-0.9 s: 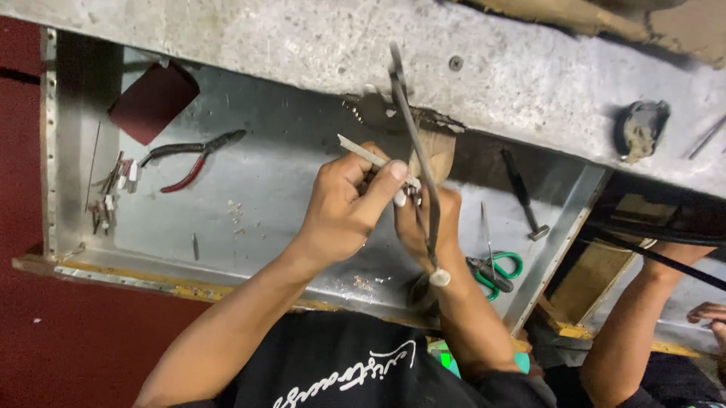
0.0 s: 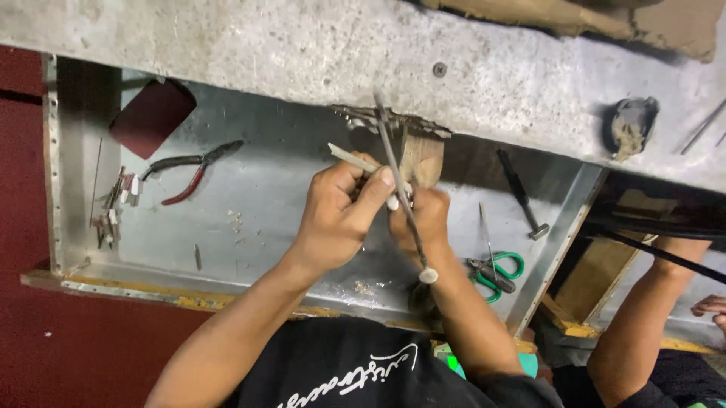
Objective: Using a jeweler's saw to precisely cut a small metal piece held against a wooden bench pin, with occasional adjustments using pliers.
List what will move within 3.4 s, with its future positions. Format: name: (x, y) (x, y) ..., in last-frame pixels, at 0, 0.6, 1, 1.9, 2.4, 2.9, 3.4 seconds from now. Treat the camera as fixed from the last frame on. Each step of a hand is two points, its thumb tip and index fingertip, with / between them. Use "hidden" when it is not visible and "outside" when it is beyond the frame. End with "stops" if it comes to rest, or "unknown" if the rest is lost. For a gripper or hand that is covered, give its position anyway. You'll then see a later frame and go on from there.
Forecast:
jeweler's saw: (402, 189) (412, 211) (417, 218) (402, 203) (373, 171) (388, 194) (407, 212)
right hand: (393, 193)/(403, 216) (401, 209)/(406, 236) (405, 216)/(411, 241) (399, 209)/(406, 230) (389, 196)/(404, 216) (398, 199)/(403, 215) (405, 213)/(408, 234)

